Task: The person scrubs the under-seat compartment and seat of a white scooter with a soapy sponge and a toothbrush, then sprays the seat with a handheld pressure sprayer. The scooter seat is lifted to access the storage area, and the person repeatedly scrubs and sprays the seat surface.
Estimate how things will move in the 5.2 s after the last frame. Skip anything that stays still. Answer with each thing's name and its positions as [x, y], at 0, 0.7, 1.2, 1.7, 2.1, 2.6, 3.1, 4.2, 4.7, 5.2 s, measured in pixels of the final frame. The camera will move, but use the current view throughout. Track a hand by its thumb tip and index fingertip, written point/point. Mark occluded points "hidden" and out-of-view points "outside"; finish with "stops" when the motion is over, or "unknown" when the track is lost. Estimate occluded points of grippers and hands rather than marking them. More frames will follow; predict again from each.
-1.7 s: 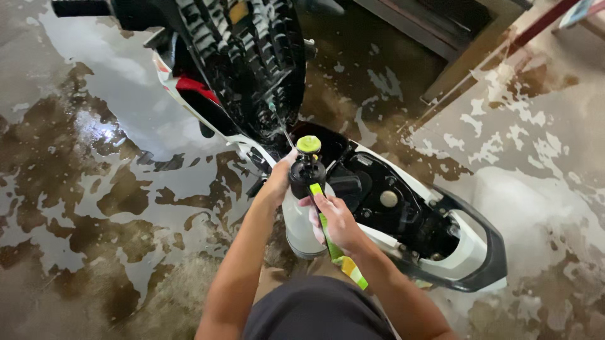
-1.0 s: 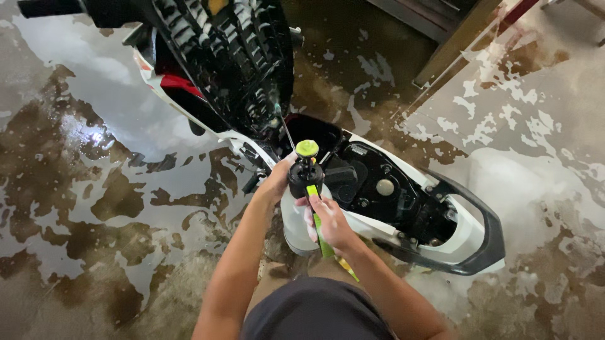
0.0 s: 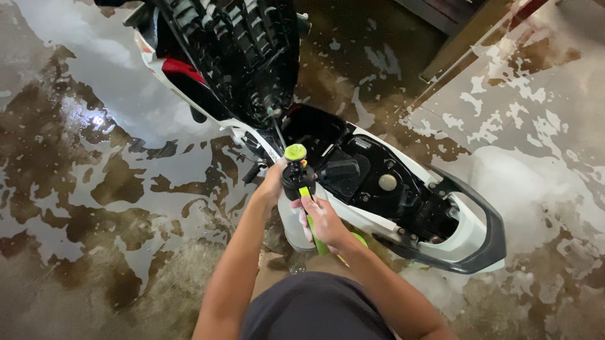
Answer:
white pump pressure sprayer with black and green top: [300, 199] [296, 210] [298, 212] [299, 205] [300, 199] [311, 180] [330, 171] [340, 169] [333, 162] [326, 160]
left hand: [286, 156]/[304, 161] [289, 166]/[301, 172] [291, 166]/[303, 170] [291, 161]/[305, 166] [294, 154]/[306, 152] [294, 128]/[310, 138] [314, 118]/[329, 127] [325, 111]/[339, 122] [328, 109]/[336, 120] [306, 109]/[320, 121]
right hand: [305, 197]/[293, 209] [304, 201]/[292, 213] [306, 202]/[293, 214] [308, 202]/[295, 212] [309, 198]/[295, 208] [322, 185]/[307, 195] [344, 173]/[324, 186] [353, 172]/[333, 181] [349, 166]/[330, 177] [344, 165]/[332, 182]

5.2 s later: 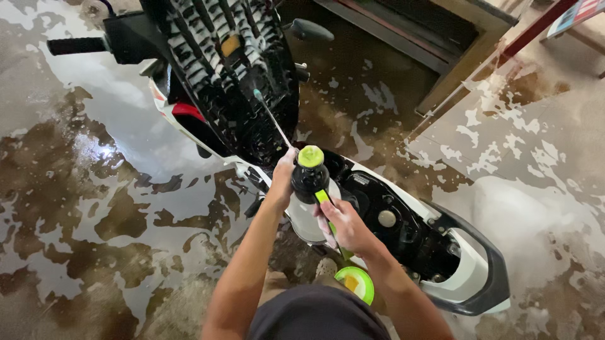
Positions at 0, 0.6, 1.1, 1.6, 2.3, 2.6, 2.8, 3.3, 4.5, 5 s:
white pump pressure sprayer with black and green top: [311, 196] [312, 198] [310, 202] [311, 205] [303, 212] [300, 214] [297, 215] [301, 205] [321, 190] [314, 180]
left hand: [292, 148]/[305, 158] [291, 149]/[306, 158] [284, 153]/[301, 160] [284, 156]/[294, 163] [321, 155]/[306, 160] [315, 166]/[303, 170] [312, 159]/[299, 167] [320, 165]/[307, 167] [294, 177]/[317, 177] [296, 181]/[317, 182]
right hand: [325, 202]/[316, 217] [327, 201]/[317, 217] [328, 207]/[318, 223] [327, 208]/[319, 224] [308, 203]/[301, 219] [304, 210]/[298, 225] [303, 220]/[297, 235] [308, 211]/[303, 225] [343, 186]/[331, 204] [326, 183]/[313, 187]

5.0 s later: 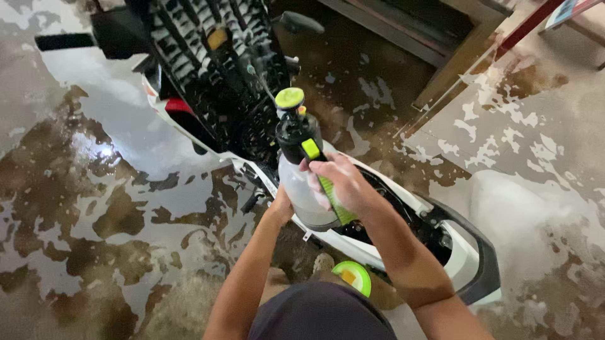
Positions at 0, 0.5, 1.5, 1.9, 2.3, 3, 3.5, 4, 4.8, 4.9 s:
white pump pressure sprayer with black and green top: [308, 168] [306, 167] [312, 171] [315, 176] [321, 177] [319, 181] [322, 180] [311, 185] [301, 184] [301, 187]
left hand: [292, 172]/[312, 174] [289, 170]/[304, 171] [297, 170]/[311, 169] [296, 174]/[312, 175] [302, 179]/[317, 179] [294, 188]/[305, 183] [296, 187]/[305, 182] [291, 189]/[300, 184] [286, 185]/[299, 182] [285, 184]/[298, 182]
right hand: [317, 165]/[305, 171] [315, 163]/[303, 168] [328, 170]/[312, 172] [332, 173]/[315, 177] [342, 173]/[321, 178] [349, 185]/[330, 191] [358, 181]/[337, 187] [340, 188]/[323, 195] [320, 187]/[302, 193] [318, 188]/[301, 194]

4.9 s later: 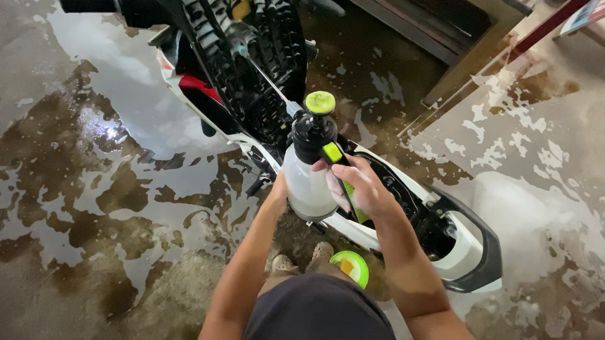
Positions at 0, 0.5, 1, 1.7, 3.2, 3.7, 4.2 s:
white pump pressure sprayer with black and green top: [314, 165] [313, 166] [313, 169] [304, 181] [388, 334] outside outside
left hand: [295, 162]/[308, 162] [291, 166]/[307, 167] [287, 168]/[304, 168] [272, 152]/[279, 141] [418, 317]/[400, 316] outside outside
right hand: [337, 165]/[317, 170] [333, 168]/[313, 172] [336, 178]/[317, 180] [316, 187]/[307, 192] [380, 322]/[371, 327] outside outside

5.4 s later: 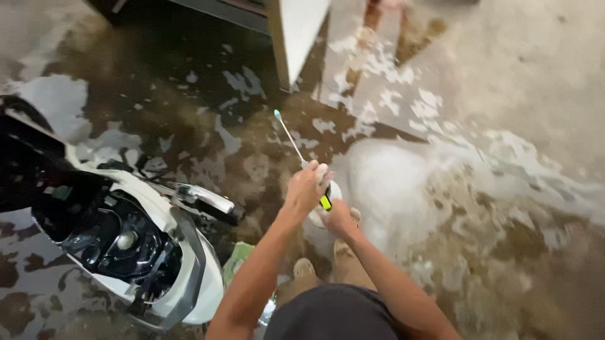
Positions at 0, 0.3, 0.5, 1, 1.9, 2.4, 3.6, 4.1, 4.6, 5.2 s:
white pump pressure sprayer with black and green top: [322, 198] [311, 163] [306, 149] [240, 129] [86, 89] outside outside outside outside outside
left hand: [335, 171]/[324, 172] [305, 90]/[296, 99] [293, 109]/[287, 114] [183, 73]/[185, 86] [117, 127]/[124, 117] [33, 108]/[46, 102] outside outside outside outside
right hand: [316, 203]/[323, 207] [308, 172]/[312, 172] [304, 162]/[311, 165] [247, 150]/[252, 150] [34, 43]/[52, 60] outside outside outside outside outside

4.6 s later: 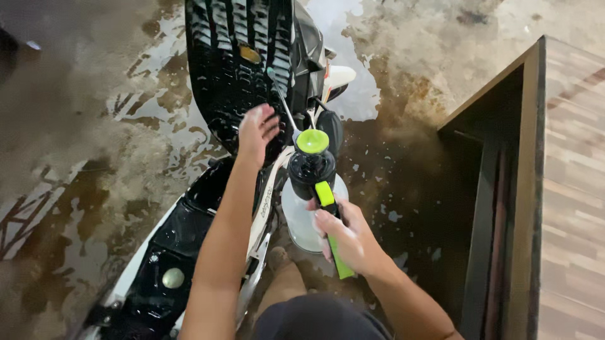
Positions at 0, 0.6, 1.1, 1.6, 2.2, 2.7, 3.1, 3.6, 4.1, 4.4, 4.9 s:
white pump pressure sprayer with black and green top: [314, 197] [299, 197] [314, 215] [327, 231] [306, 214] [288, 216] [268, 223] [256, 224] [249, 220] [249, 206] [253, 197]
left hand: [255, 109]/[266, 105] [265, 104]/[271, 104] [336, 167]/[318, 164] [354, 190]/[338, 190] [281, 173]/[296, 175] [279, 210]/[293, 206] [266, 199]/[271, 185] [263, 227]/[251, 173] [268, 224]/[246, 176] [267, 208]/[248, 165] [270, 199]/[248, 162]
right hand: [320, 216]/[311, 211] [323, 201]/[307, 219] [320, 207]/[313, 225] [325, 230]/[322, 240] [303, 245]/[306, 234] [268, 248]/[271, 232] [248, 257]/[252, 241] [249, 245]/[253, 235] [250, 231]/[278, 234] [274, 133]/[278, 119] [283, 111]/[281, 77]

